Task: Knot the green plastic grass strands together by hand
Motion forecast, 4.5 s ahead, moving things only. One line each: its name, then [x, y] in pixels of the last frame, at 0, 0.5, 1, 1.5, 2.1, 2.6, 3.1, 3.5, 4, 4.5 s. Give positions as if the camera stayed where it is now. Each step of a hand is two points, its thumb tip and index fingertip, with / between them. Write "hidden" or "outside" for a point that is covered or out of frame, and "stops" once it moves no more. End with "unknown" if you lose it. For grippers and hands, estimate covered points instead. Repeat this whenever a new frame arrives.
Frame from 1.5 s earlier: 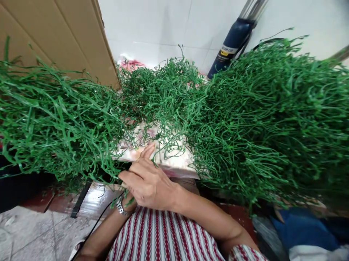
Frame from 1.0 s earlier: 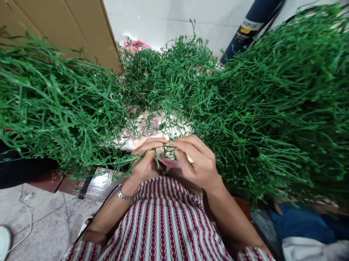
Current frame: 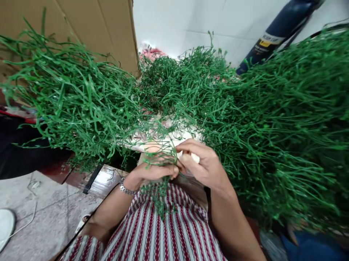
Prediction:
bunch of green plastic grass strands: [161, 174] [180, 173] [185, 155] [178, 143] [168, 130] [176, 163] [175, 167] [175, 169] [178, 184] [181, 197]
left hand: [180, 169]/[177, 178] [186, 172]/[191, 169] [185, 164]/[190, 147] [184, 131]/[182, 129] [165, 126]/[167, 125] [174, 162]/[176, 161] [175, 163]/[174, 165] [177, 170]/[173, 177] [177, 189]/[160, 188] [184, 203]/[167, 205]
right hand: [180, 154]/[175, 153] [206, 164]/[205, 165] [191, 150]/[189, 152] [209, 129]/[204, 121] [194, 141]/[188, 136] [185, 165]/[179, 160] [180, 169]/[177, 164] [183, 171]/[178, 171] [181, 186]/[179, 194] [186, 197]/[183, 204]

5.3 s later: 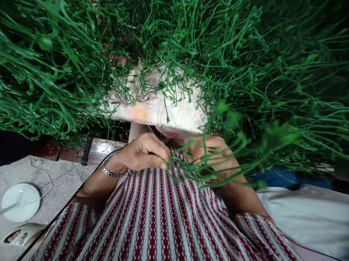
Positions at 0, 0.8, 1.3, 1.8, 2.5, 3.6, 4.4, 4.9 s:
bunch of green plastic grass strands: [183, 165] [175, 143] [175, 153] [179, 148] [171, 133] [181, 142] [182, 165] [182, 156]
left hand: [167, 167]/[158, 172] [177, 145]/[167, 155] [178, 166]/[156, 165] [166, 151]/[166, 159] [170, 137]/[172, 142] [177, 139]/[177, 142] [180, 160]/[172, 170] [182, 147]/[179, 154]
right hand: [204, 158]/[190, 164] [177, 149]/[175, 140] [177, 167]/[184, 172] unknown

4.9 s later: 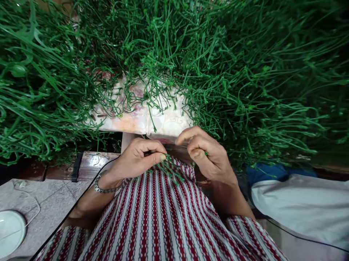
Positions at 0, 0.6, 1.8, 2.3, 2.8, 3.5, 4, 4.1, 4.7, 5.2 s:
bunch of green plastic grass strands: [169, 164] [170, 159] [167, 150] [169, 172] [170, 165] [171, 157] [171, 159] [171, 159] [167, 174] [169, 161]
left hand: [168, 155]/[167, 161] [167, 155]/[164, 163] [164, 150]/[163, 147] [165, 168]/[157, 177] [169, 163]/[166, 167] [166, 154]/[166, 152] [165, 158]/[168, 160] [165, 159]/[165, 164] [167, 171]/[153, 174] [171, 157]/[158, 163]
right hand: [190, 152]/[188, 157] [168, 161]/[172, 162] [166, 155]/[165, 147] [167, 174]/[177, 178] [182, 156]/[179, 157] [167, 158]/[166, 154] [168, 162]/[170, 161] [168, 163]/[170, 162] [170, 170]/[174, 176] [169, 159]/[171, 161]

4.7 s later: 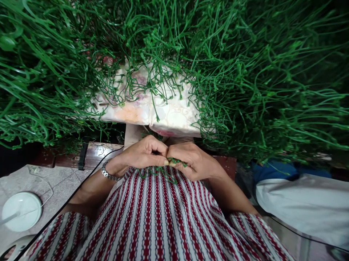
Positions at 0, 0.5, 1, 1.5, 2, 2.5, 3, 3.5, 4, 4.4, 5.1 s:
bunch of green plastic grass strands: [169, 165] [172, 152] [172, 150] [165, 153] [171, 139] [175, 139] [175, 139] [172, 141] [176, 166] [168, 135] [172, 137]
left hand: [170, 163]/[155, 164] [174, 148]/[160, 154] [177, 152]/[159, 159] [168, 144]/[153, 155] [168, 128]/[163, 139] [171, 131]/[172, 135] [169, 129]/[160, 142] [170, 126]/[163, 140] [156, 117]/[151, 129] [169, 122]/[161, 135] [166, 126]/[168, 135]
right hand: [173, 162]/[176, 167] [172, 151]/[174, 153] [166, 155]/[175, 157] [174, 155]/[178, 159] [171, 141]/[168, 133] [171, 139]/[169, 133] [174, 138]/[171, 130] [171, 140]/[170, 137] [172, 153]/[171, 159] [174, 133]/[171, 133] [171, 136]/[170, 137]

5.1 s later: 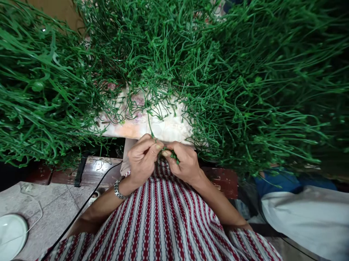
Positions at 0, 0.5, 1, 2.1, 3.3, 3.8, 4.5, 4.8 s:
bunch of green plastic grass strands: [167, 153] [179, 165] [173, 167] [136, 160] [157, 148] [161, 158] [160, 159] [160, 163]
left hand: [161, 144]/[163, 151] [167, 145]/[161, 153] [172, 147]/[170, 157] [125, 113]/[131, 134] [157, 149]/[154, 154] [158, 157]/[161, 160] [162, 161]/[153, 167] [159, 165]/[156, 170]
right hand: [166, 152]/[165, 153] [188, 188]/[191, 191] [267, 121]/[274, 110] unknown

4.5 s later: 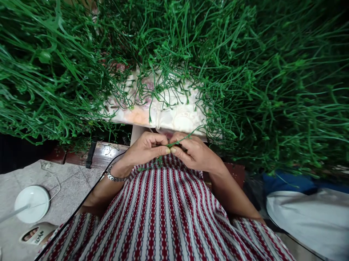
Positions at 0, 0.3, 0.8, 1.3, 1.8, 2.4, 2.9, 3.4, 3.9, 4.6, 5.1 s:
bunch of green plastic grass strands: [170, 147] [169, 151] [168, 155] [167, 176] [170, 146] [162, 145] [166, 137] [165, 144] [177, 165] [169, 136] [189, 140]
left hand: [173, 150]/[162, 154] [169, 153]/[165, 158] [165, 155]/[156, 160] [164, 179]/[160, 183] [173, 145]/[161, 152] [163, 150]/[161, 155] [168, 130]/[170, 131] [165, 132]/[165, 138] [147, 132]/[144, 142] [161, 115]/[167, 125] [178, 105]/[187, 96]
right hand: [171, 149]/[171, 149] [170, 152]/[172, 152] [170, 154]/[176, 159] [172, 175]/[176, 179] [168, 152]/[174, 152] [196, 141]/[193, 152] [168, 140]/[168, 141] [167, 146]/[168, 154] [177, 160]/[177, 164] [187, 135]/[181, 138] [192, 130]/[193, 134]

